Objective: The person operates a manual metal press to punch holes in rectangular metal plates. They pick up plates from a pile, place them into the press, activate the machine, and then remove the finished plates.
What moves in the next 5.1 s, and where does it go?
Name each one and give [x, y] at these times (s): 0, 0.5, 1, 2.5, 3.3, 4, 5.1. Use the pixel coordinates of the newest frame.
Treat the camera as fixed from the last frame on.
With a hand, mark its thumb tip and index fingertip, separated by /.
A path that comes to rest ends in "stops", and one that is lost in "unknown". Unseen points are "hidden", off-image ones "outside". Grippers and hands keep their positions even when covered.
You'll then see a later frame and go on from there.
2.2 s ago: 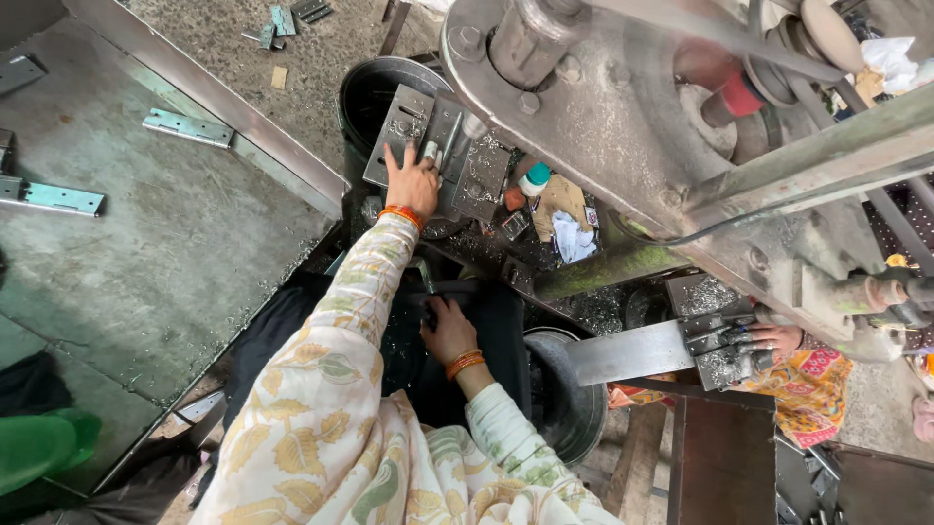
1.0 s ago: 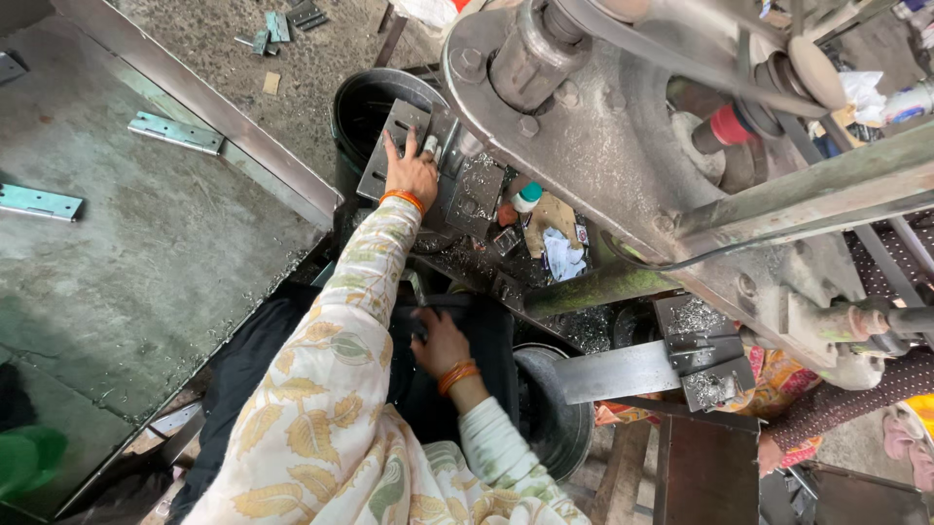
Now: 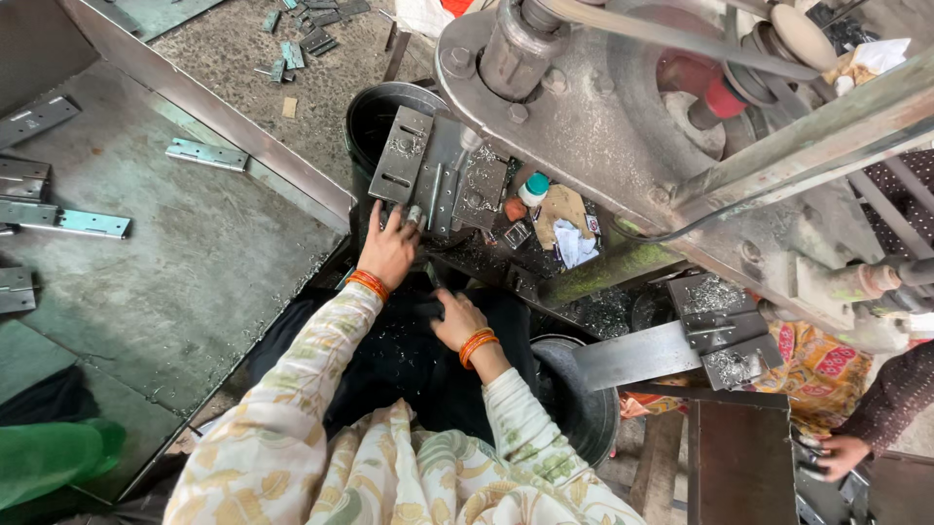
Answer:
steel hinge plate with holes: [432, 198] [428, 220] [443, 212] [444, 169] [441, 149] [438, 135] [443, 146]
left hand: [412, 245]/[413, 228] [414, 235]/[410, 220] [410, 198]/[393, 166] [422, 205]/[425, 184] [425, 195]/[426, 175] [426, 183]/[424, 173] [281, 190]/[269, 169]
right hand: [431, 322]/[435, 292] [451, 281]/[468, 249] [472, 234]/[475, 224] [418, 342]/[421, 322] [422, 329]/[426, 301] [421, 328]/[423, 306] [426, 319]/[425, 290]

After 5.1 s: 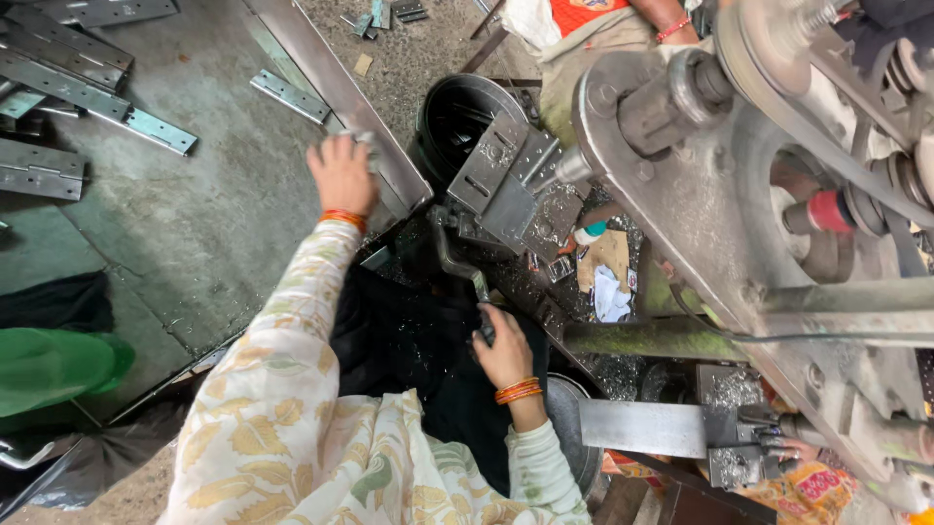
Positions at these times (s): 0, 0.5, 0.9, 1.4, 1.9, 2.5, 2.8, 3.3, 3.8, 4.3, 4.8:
steel hinge plate with holes: [289, 96] [285, 99] [279, 110] [280, 106] [259, 192] [237, 267] [206, 279] [207, 283] [336, 214] [524, 226] [525, 208]
left hand: [371, 163]/[366, 139] [325, 130]/[322, 119] [299, 182]/[302, 171] [318, 151]/[317, 129] [278, 238]/[275, 232] [247, 265]/[220, 238] [219, 288]/[182, 268] [226, 301]/[208, 269] [350, 225]/[329, 199] [491, 254]/[512, 225] [487, 239]/[514, 219]
right hand: [478, 336]/[484, 307] [473, 317]/[477, 290] [476, 322]/[481, 297] [477, 321]/[480, 293] [473, 324]/[479, 297] [475, 332]/[481, 306] [473, 335]/[479, 309] [476, 338]/[481, 310] [479, 333]/[484, 308] [481, 334]/[488, 305] [479, 337]/[499, 293]

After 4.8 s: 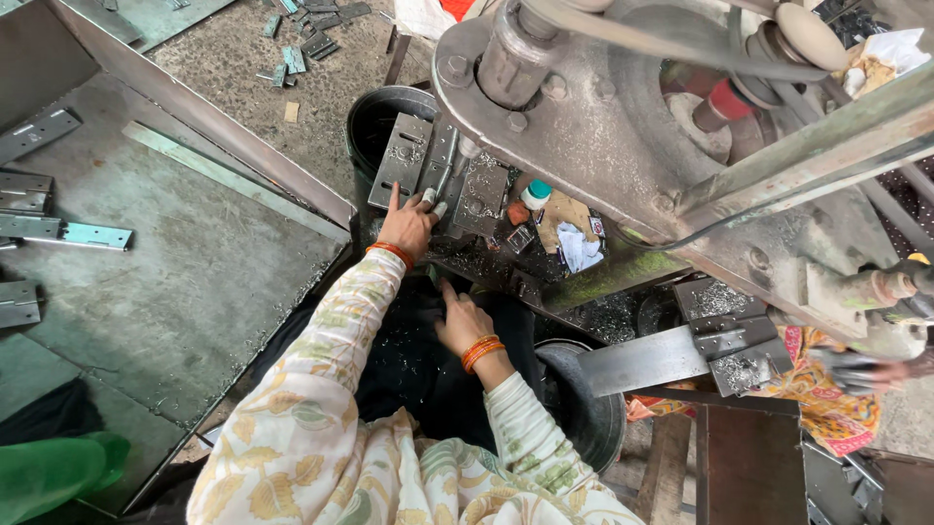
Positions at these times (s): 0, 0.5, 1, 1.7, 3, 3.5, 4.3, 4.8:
steel hinge plate with holes: [444, 190] [444, 173] [433, 167] [439, 151] [433, 153] [422, 208] [435, 211] [433, 186]
bent metal press lever with black grip: [435, 277] [428, 298] [424, 294] [422, 292] [426, 285] [427, 282] stops
left hand: [422, 230]/[441, 203] [436, 232]/[436, 200] [423, 205]/[423, 189] [430, 188]/[429, 179] [423, 196]/[421, 186] [413, 250]/[412, 236] [404, 207]/[399, 171] [416, 228]/[418, 213]
right hand: [437, 323]/[445, 276] [425, 346]/[438, 309] [421, 339]/[428, 306] [421, 332]/[424, 309] [427, 333]/[434, 300] [426, 334]/[433, 301] [461, 247]/[462, 230] [431, 332]/[439, 292]

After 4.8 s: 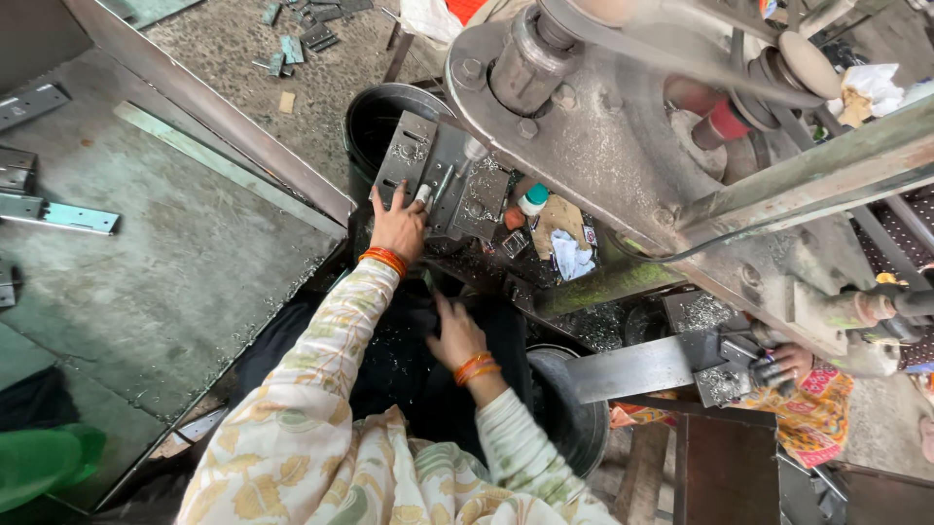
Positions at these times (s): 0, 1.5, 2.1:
steel hinge plate with holes: [439, 190] [439, 166] [444, 152]
left hand: [419, 230]/[422, 215] [423, 212]/[427, 193] [431, 193]/[430, 181]
right hand: [429, 335]/[439, 296] [424, 332]/[430, 301] [435, 307]/[438, 280]

